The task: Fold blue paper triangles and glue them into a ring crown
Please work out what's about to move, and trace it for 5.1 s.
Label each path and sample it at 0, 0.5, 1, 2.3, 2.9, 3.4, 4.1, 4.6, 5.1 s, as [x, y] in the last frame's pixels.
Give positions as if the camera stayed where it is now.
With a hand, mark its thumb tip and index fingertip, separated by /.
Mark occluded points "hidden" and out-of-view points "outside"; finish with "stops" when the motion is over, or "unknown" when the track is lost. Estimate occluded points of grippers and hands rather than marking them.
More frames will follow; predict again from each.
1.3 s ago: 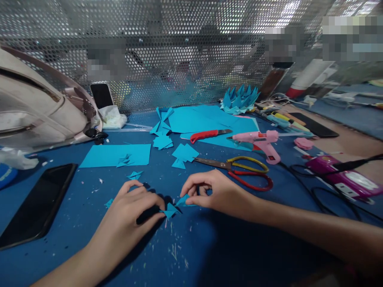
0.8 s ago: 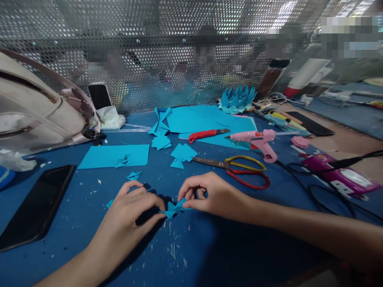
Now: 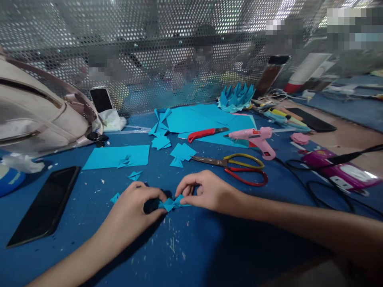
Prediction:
chain of folded blue paper triangles: [168, 205] [169, 198] [167, 197] [167, 199] [158, 196] [157, 196] [156, 196] [162, 202] [175, 205]
left hand: [161, 207]/[167, 204] [170, 201]/[176, 205] [171, 200]/[174, 202] [176, 201]/[175, 212] [175, 191]/[175, 209] [175, 191]/[172, 212] [174, 191]/[173, 211] [176, 202]/[173, 211] [174, 202]/[174, 209]
right hand: [180, 202]/[176, 198] [182, 198]/[182, 196] [181, 199]/[182, 198] [181, 204]/[184, 203] [176, 199]/[184, 199] [178, 196]/[184, 202] [176, 199]/[184, 203] [181, 202]/[186, 206] [184, 205]/[185, 207]

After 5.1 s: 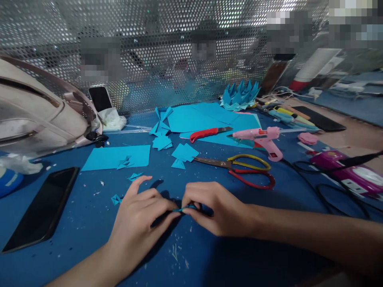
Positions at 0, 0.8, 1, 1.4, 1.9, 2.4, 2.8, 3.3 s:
chain of folded blue paper triangles: [177, 210] [171, 193] [176, 185] [175, 183] [174, 184] [169, 169] [166, 174] [166, 171]
folded blue paper triangle: [183, 210] [191, 184] [197, 169] [197, 166] hidden hidden hidden hidden
left hand: [176, 208]/[176, 215] [164, 195]/[169, 182] [161, 193]/[166, 179] [160, 190]/[163, 178] [160, 188]/[164, 180] [142, 168]/[144, 164] [139, 165]/[140, 162] [138, 164]/[139, 160]
right hand: [186, 210]/[187, 213] [186, 186]/[186, 190] [191, 170]/[194, 177] [193, 164]/[192, 172] [193, 164]/[203, 180] [200, 154]/[203, 171] [196, 162]/[207, 183] [198, 159]/[201, 182]

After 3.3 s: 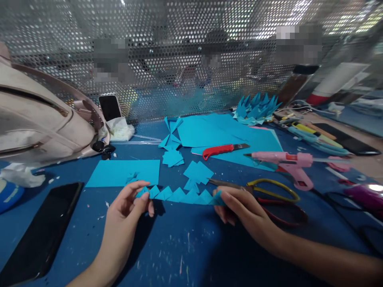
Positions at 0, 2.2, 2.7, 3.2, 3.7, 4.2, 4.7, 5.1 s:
chain of folded blue paper triangles: [178, 196] [177, 248] [171, 266] [176, 262] [180, 265] [181, 269] [178, 272] [171, 255]
left hand: [149, 190]/[148, 182] [134, 250]/[141, 236] [129, 250]/[138, 239] [153, 283]/[156, 257] [140, 280]/[141, 280] [144, 285]/outside outside [140, 276]/[143, 260]

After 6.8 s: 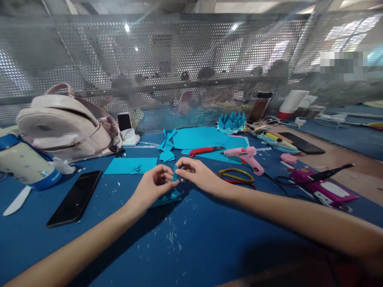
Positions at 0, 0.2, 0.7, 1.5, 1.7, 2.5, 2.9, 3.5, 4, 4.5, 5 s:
chain of folded blue paper triangles: [163, 200] [163, 200] [173, 196] [170, 190] [174, 189] [169, 190] [135, 189] [173, 194] [170, 194] [171, 198] [129, 190]
folded blue paper triangle: [175, 174] [182, 175] [180, 185] [181, 189] [181, 190] [180, 192] [179, 194] [181, 195] [177, 195] [177, 198] [179, 202]
left hand: [178, 180]/[173, 177] [172, 188]/[172, 185] [173, 201]/[172, 199] [172, 194]/[174, 193] [171, 193]/[176, 191] [174, 194]/[176, 189] [171, 196]/[177, 189] [172, 192]/[173, 197] [171, 190]/[172, 195] [172, 192]/[173, 196] [171, 198]/[175, 192]
right hand: [174, 171]/[178, 172] [179, 171]/[185, 171] [182, 185]/[179, 189] [182, 194]/[182, 192] [181, 195]/[181, 191] [180, 193]/[179, 193] [181, 195]/[179, 195] [179, 193]/[184, 196] [179, 196]/[180, 198] [179, 198]/[180, 200] [179, 202]/[180, 203]

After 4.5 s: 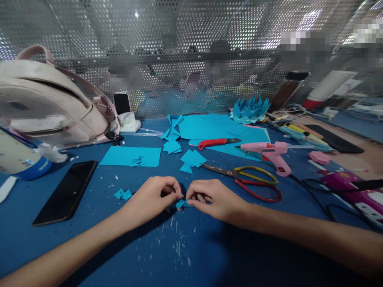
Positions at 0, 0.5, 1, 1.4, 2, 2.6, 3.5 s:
chain of folded blue paper triangles: [180, 205] [126, 194] [178, 204] [154, 202] [153, 201] [154, 203] [139, 204]
folded blue paper triangle: [187, 204] [188, 208] [191, 208] [194, 210] [196, 211] [199, 213] hidden
left hand: [180, 196]/[180, 200] [179, 202]/[184, 196] [177, 193]/[188, 193] [189, 237]/[190, 220] [191, 238]/[192, 218] [184, 222]/[195, 218] [187, 209]/[188, 213]
right hand: [188, 202]/[189, 204] [188, 207]/[188, 208] [194, 208]/[195, 211] [195, 209]/[197, 210] [198, 208]/[197, 207] [197, 212]/[196, 212] [266, 156]/[268, 161]

